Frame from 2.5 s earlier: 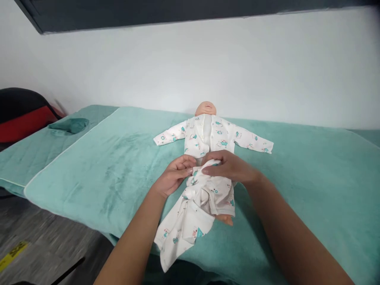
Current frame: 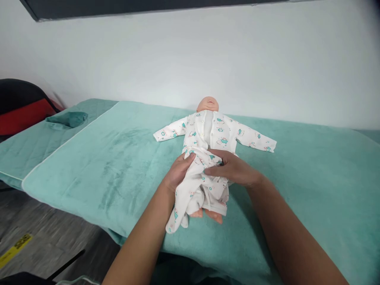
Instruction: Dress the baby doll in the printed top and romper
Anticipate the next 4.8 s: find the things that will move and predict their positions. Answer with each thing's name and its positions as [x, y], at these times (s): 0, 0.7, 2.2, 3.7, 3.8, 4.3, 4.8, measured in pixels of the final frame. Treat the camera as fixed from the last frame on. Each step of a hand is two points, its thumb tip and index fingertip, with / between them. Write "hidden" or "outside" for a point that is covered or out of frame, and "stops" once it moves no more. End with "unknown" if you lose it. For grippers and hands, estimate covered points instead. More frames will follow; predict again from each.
white printed baby pants: [199, 184] [203, 182] [205, 202] [193, 194] [191, 192] [194, 177] [197, 183]
left hand: [199, 153]/[204, 153] [205, 165]/[208, 162] [199, 178]/[200, 172] [179, 168]/[182, 169] [180, 163]/[184, 161] [188, 154]/[186, 148] [183, 152]/[183, 152]
right hand: [204, 174]/[198, 164] [217, 171]/[205, 156] [203, 179]/[195, 173] [204, 178]/[205, 179] [205, 178]/[207, 178] [204, 163]/[206, 165] [202, 161]/[204, 156]

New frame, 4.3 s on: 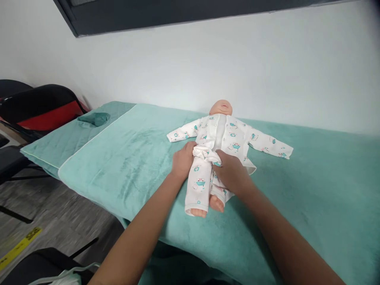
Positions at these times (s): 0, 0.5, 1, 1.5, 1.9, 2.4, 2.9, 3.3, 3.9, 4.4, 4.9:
white printed baby pants: [204, 177] [207, 182] [212, 184] [212, 184] [212, 185] [211, 190] [208, 191] [210, 189] [201, 187] [202, 187] [206, 185]
white printed baby top: [226, 136] [226, 136] [227, 132] [254, 143] [250, 142] stops
left hand: [200, 155]/[197, 149] [195, 152]/[195, 152] [209, 157]/[209, 149] [172, 141]/[172, 143] [199, 163]/[199, 164] [198, 178]/[199, 171] [198, 179]/[198, 176] [196, 172]/[192, 171] [193, 164]/[190, 164] [188, 163]/[182, 163] [191, 160]/[185, 161]
right hand: [215, 164]/[217, 166] [213, 161]/[216, 157] [225, 154]/[227, 153] [286, 151]/[287, 148] [232, 168]/[232, 171] [229, 180]/[237, 183] [239, 190]/[239, 191] [235, 186]/[243, 194] [217, 200]/[217, 200] [219, 190]/[216, 186] [231, 179]/[233, 181]

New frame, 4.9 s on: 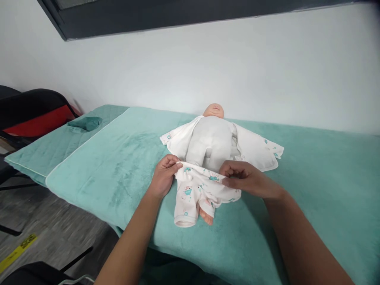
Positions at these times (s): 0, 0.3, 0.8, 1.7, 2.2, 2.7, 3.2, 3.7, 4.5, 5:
white printed baby pants: [199, 188] [203, 186] [203, 183] [209, 168] [205, 172] [207, 172] [206, 172] [210, 176] [215, 175] [214, 174]
left hand: [183, 164]/[178, 165] [180, 160]/[176, 162] [188, 163]/[184, 164] [195, 131]/[193, 135] [191, 139]/[192, 141] [189, 148]/[192, 146] [190, 128]/[187, 135] [194, 145]/[196, 141] [197, 146]/[199, 145] [196, 146]/[197, 144]
right hand: [222, 182]/[225, 183] [230, 173]/[239, 179] [228, 165]/[231, 169] [230, 132]/[234, 138] [228, 147]/[224, 149] [229, 150]/[223, 144] [227, 137]/[234, 140] [229, 142]/[227, 142] [231, 142]/[232, 148] [230, 143]/[229, 147]

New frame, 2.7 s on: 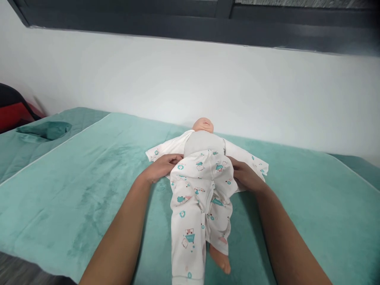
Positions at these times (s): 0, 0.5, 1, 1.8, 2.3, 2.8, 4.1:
white printed baby pants: [202, 196] [201, 196] [204, 201] [210, 199] [209, 198] [202, 196] [202, 190]
left hand: [183, 170]/[185, 167] [184, 147]/[180, 153] [188, 167]/[190, 161] [191, 168]/[193, 166] [191, 167]/[191, 165] [187, 156]/[184, 156] [184, 135]/[183, 137]
right hand: [225, 171]/[218, 164] [222, 158]/[228, 160] [223, 161]/[220, 161] [226, 162]/[227, 168] [224, 163]/[223, 167] [221, 161]/[219, 149] [220, 141]/[223, 144]

